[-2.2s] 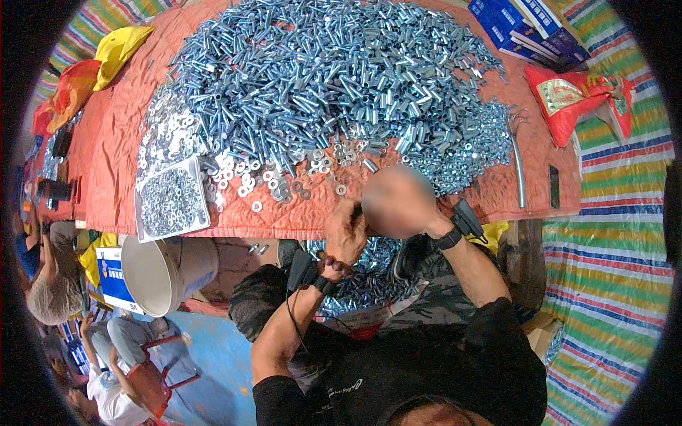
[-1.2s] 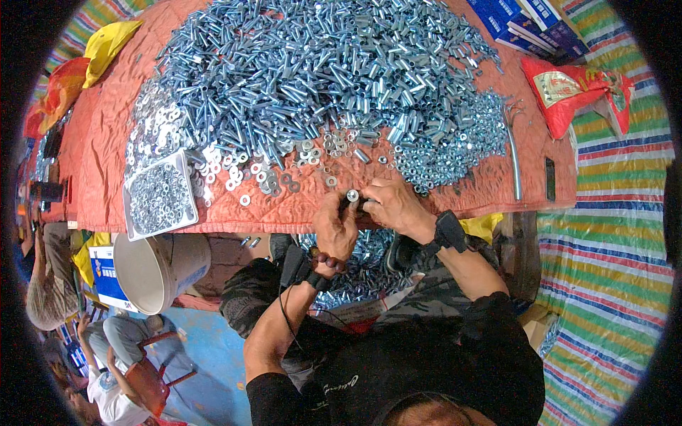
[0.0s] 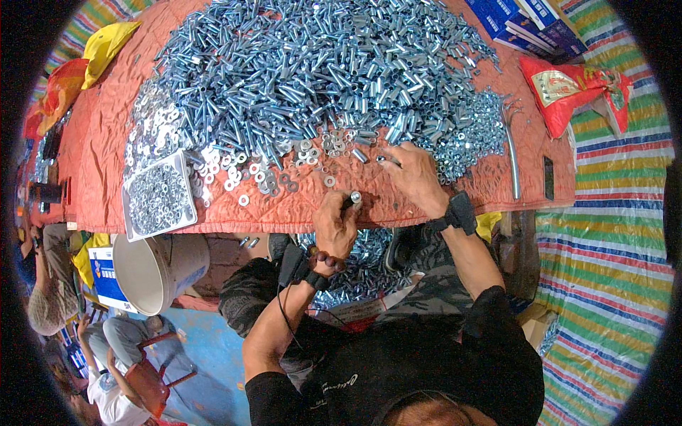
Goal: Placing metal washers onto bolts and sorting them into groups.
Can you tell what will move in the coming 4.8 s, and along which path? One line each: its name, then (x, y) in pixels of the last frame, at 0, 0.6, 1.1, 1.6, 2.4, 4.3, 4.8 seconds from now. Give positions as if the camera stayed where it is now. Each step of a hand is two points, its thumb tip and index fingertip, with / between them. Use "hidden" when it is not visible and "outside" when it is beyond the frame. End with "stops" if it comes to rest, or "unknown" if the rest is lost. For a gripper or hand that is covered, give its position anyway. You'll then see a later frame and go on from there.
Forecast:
small hex nut: hidden (376, 168) (368, 182) (359, 197) (356, 194) hidden hidden
left hand: (354, 205)/(351, 197) (355, 204)/(352, 198) (353, 207)/(352, 197) (353, 205)/(351, 199) (354, 204)/(352, 195) (344, 241)/(333, 235) (340, 240)/(335, 235)
right hand: (386, 163)/(387, 153) (379, 172)/(375, 161) (366, 195)/(360, 189) (362, 209)/(371, 199) (364, 207)/(372, 196) (315, 133)/(304, 122) (356, 128)/(338, 115)

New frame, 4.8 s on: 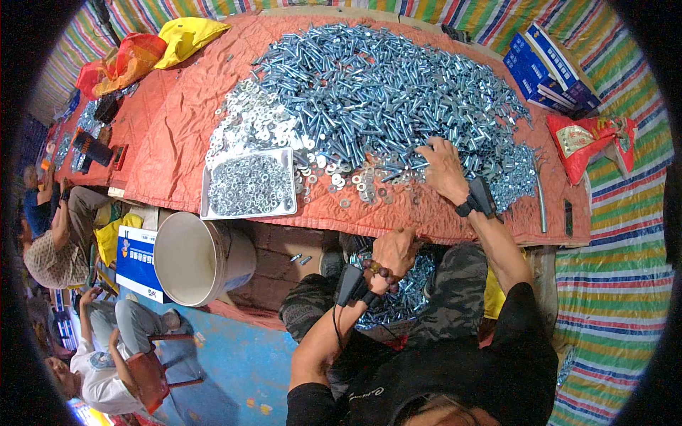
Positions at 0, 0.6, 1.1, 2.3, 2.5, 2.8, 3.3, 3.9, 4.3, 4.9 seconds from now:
left hand: (414, 253)/(409, 249) (416, 246)/(412, 242) (408, 257)/(405, 252) (414, 261)/(411, 256) (411, 257)/(409, 252) (424, 237)/(422, 231) (418, 205)/(415, 202) (422, 212)/(419, 212) (421, 222)/(420, 218) (420, 227)/(420, 222)
right hand: (431, 165)/(419, 152) (418, 160)/(415, 156) (440, 160)/(441, 152) (438, 193)/(438, 181) (439, 194)/(437, 185) (450, 188)/(447, 180) (439, 187)/(436, 172) (440, 198)/(433, 192) (429, 197)/(427, 187) (432, 197)/(429, 194)

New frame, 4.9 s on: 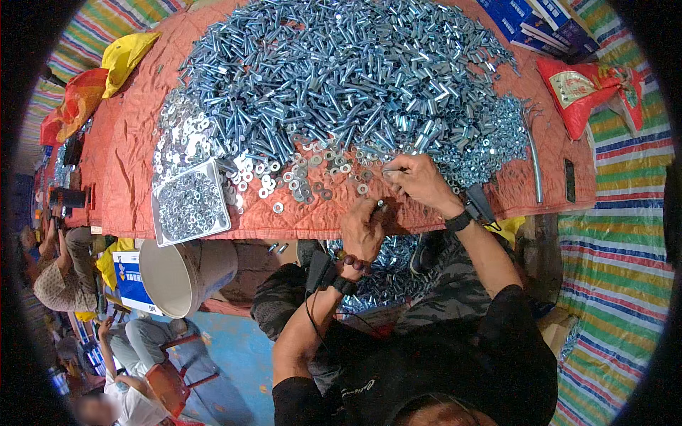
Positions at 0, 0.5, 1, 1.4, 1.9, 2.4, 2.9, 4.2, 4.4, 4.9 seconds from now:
steel bolt: (379, 204) (380, 202) (382, 206) (376, 204) (367, 192) (378, 196) (388, 203) (390, 198) stops
left hand: (380, 212)/(379, 207) (379, 212)/(380, 202) (384, 211)/(376, 211) (379, 207)/(369, 207) (375, 193)/(371, 184) (383, 196)/(380, 189) (389, 207)/(389, 196) stops
right hand: (392, 175)/(388, 171) (393, 189)/(385, 184) (386, 161)/(388, 154) (390, 161)/(394, 153) (396, 153)/(400, 140) (401, 134)/(404, 133) (399, 130)/(408, 124) (413, 189)/(403, 173) (411, 194)/(400, 177) (408, 199)/(399, 181)

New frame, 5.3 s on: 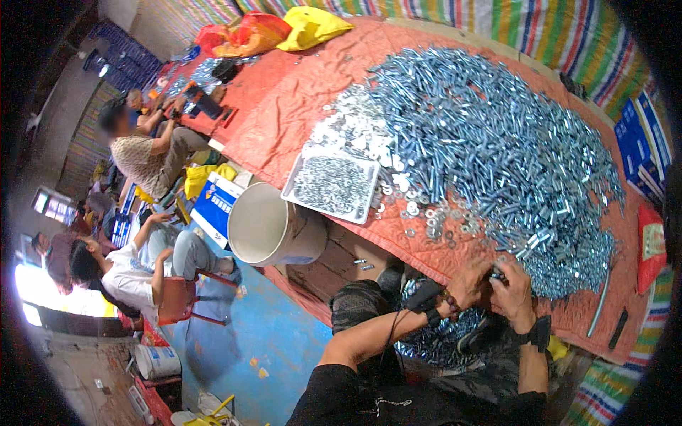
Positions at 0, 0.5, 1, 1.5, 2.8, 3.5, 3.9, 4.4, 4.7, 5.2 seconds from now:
steel sleeve tube: (498, 275) (490, 275) (483, 276) hidden (480, 280) (481, 277) (484, 276) hidden hidden hidden
small hex nut: hidden hidden hidden hidden hidden hidden (524, 270) (495, 273) stops
left hand: (483, 281)/(495, 260) (486, 279)/(496, 268) (480, 279)/(486, 273) (479, 281)/(488, 274) (478, 284)/(485, 278) (480, 280)/(483, 275) (483, 279)/(487, 274) stops
right hand: (495, 280)/(497, 262) (491, 283)/(497, 257) (526, 260)/(528, 255) (503, 262)/(506, 257) (510, 275)/(507, 273) (518, 277)/(524, 275) (525, 273)/(528, 270) (496, 284)/(499, 276) (493, 282)/(498, 274) (506, 282)/(512, 258)

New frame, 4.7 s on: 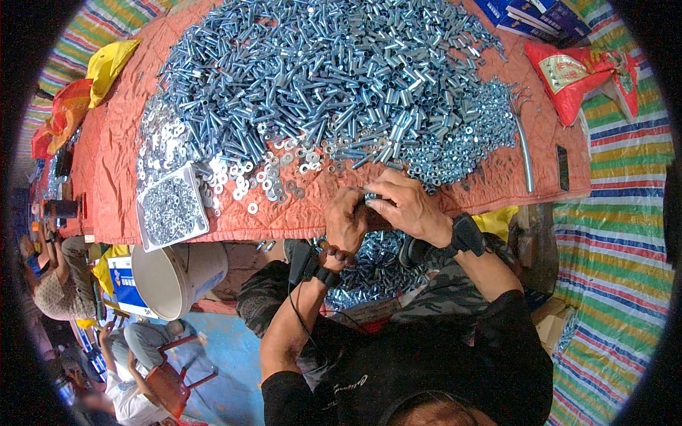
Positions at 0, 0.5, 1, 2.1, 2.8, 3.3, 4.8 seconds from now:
steel bolt: (369, 197) (368, 197) (368, 196) (367, 196) (392, 224) hidden hidden
left hand: (361, 206)/(363, 197) (369, 203)/(367, 195) (367, 203)/(364, 196) (368, 202)/(363, 198) (387, 231)/(384, 217) (379, 230)/(379, 218) (341, 202)/(339, 195)
right hand: (373, 204)/(374, 193) (380, 203)/(377, 170) (409, 183)/(385, 180) (377, 207)/(376, 199) (375, 157)/(375, 150) (350, 161)/(346, 145) (358, 171)/(358, 166)

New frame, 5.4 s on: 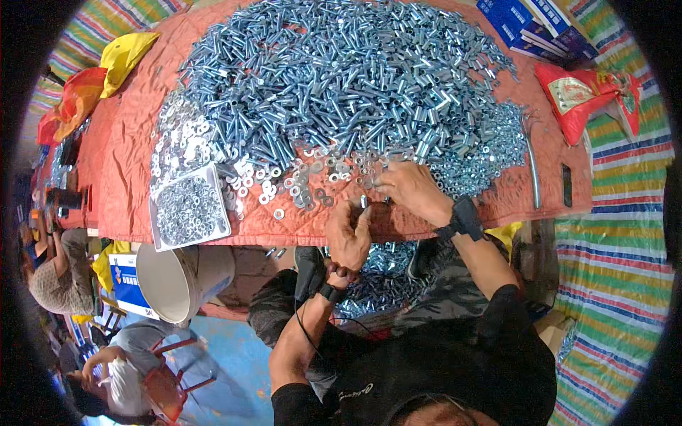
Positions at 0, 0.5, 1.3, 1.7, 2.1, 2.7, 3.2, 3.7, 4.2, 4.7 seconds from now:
flat metal washer: hidden hidden hidden hidden hidden hidden (361, 180) (357, 182) (375, 180) (377, 190)
right hand: (383, 186)/(384, 181) (381, 189)/(382, 176) (377, 174)/(377, 170) (376, 177)/(373, 173) (378, 169)/(376, 164) (369, 170)/(373, 166) (364, 178)/(366, 174) (358, 181)/(358, 179) (370, 182)/(371, 182) (374, 190)/(374, 192)

